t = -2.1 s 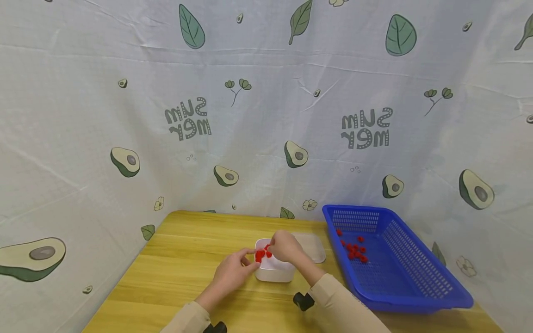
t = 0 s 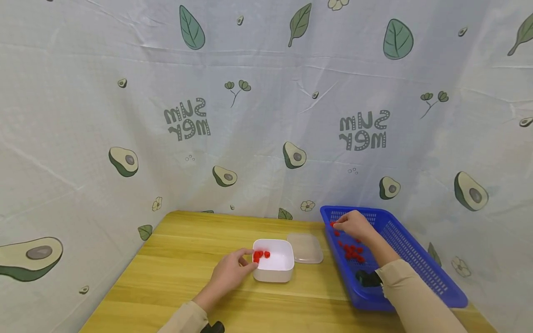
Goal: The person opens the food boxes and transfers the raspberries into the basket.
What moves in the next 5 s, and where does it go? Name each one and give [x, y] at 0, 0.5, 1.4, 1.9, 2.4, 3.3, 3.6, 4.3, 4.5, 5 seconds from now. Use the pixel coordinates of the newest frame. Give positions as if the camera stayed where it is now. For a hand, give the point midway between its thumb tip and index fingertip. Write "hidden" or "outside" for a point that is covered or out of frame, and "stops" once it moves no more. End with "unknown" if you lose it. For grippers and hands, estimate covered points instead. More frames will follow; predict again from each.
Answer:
red raspberry: [332, 225] [340, 234] [345, 246] hidden hidden hidden hidden hidden hidden hidden
right hand: [347, 229] [358, 237] [361, 248] [351, 234] [339, 221] [312, 225] [302, 231] [284, 243] [280, 246] [273, 252]

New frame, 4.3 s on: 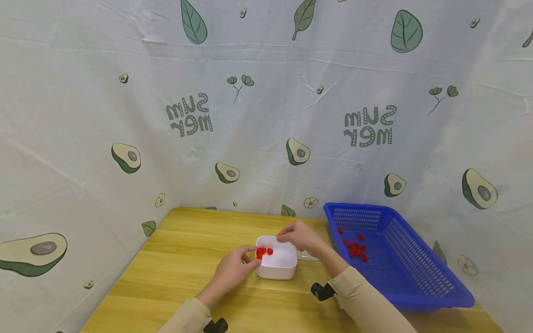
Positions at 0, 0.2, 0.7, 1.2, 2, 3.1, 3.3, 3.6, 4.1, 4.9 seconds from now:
red raspberry: [259, 257] [259, 257] [259, 257] [259, 257] [259, 257] hidden hidden [263, 255] [272, 245] [296, 230]
right hand: [287, 241] [283, 244] [276, 249] [272, 256] [273, 263] [270, 265] [271, 264] [272, 257] [282, 249] [308, 234]

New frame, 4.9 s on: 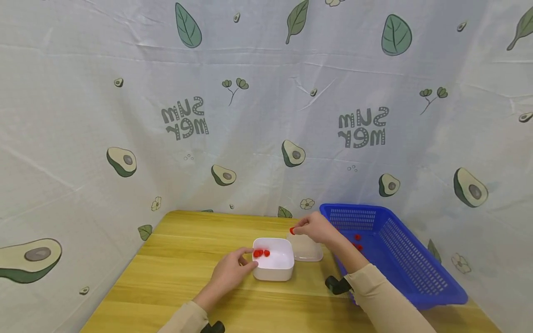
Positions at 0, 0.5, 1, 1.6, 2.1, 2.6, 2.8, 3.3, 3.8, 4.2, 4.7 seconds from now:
red raspberry: [292, 230] [310, 225] [328, 224] [344, 229] [345, 240] hidden hidden hidden hidden hidden hidden
right hand: [304, 235] [322, 229] [339, 227] [356, 233] [360, 244] [362, 241] [360, 239] [344, 226] [325, 222] [311, 226] [296, 232]

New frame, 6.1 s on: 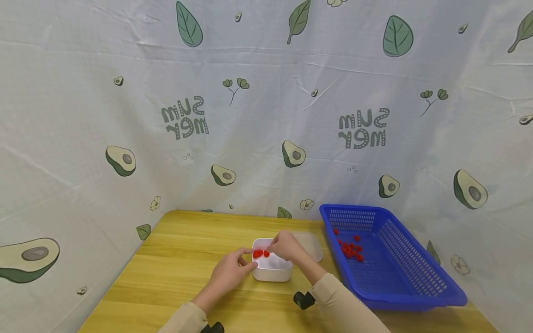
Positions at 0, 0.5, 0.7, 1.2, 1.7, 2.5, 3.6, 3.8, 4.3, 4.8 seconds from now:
red raspberry: [266, 253] [265, 253] [263, 252] [263, 252] [263, 252] [264, 254] [262, 251] [264, 247] [275, 238] [288, 232]
right hand: [277, 253] [277, 257] [275, 257] [276, 257] [276, 257] [275, 257] [274, 257] [275, 254] [286, 244] [299, 236]

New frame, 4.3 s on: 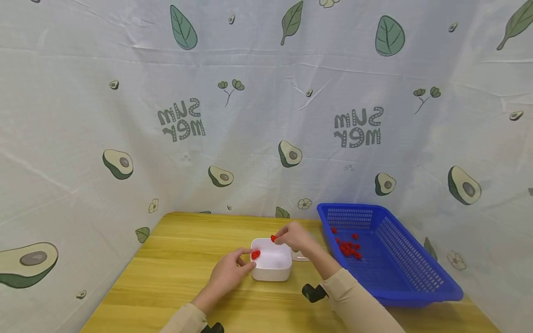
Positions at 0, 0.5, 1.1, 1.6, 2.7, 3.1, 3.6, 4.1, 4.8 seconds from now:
red raspberry: [273, 238] [285, 231] [301, 223] [320, 220] [344, 231] [347, 238] hidden hidden hidden
right hand: [284, 243] [297, 235] [314, 228] [332, 224] [358, 237] [362, 243] [361, 243] [346, 231] [321, 225]

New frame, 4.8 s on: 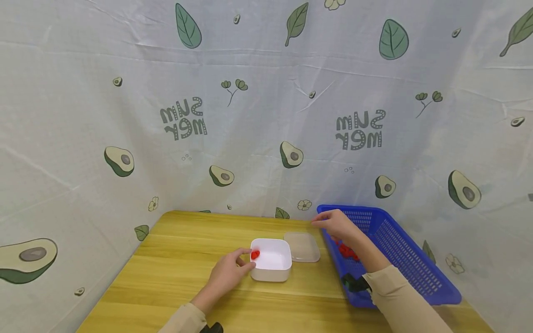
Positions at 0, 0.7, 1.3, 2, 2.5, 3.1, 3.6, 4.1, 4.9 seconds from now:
right hand: [322, 226] [300, 235] [286, 243] [274, 248] [269, 253] [268, 256] stops

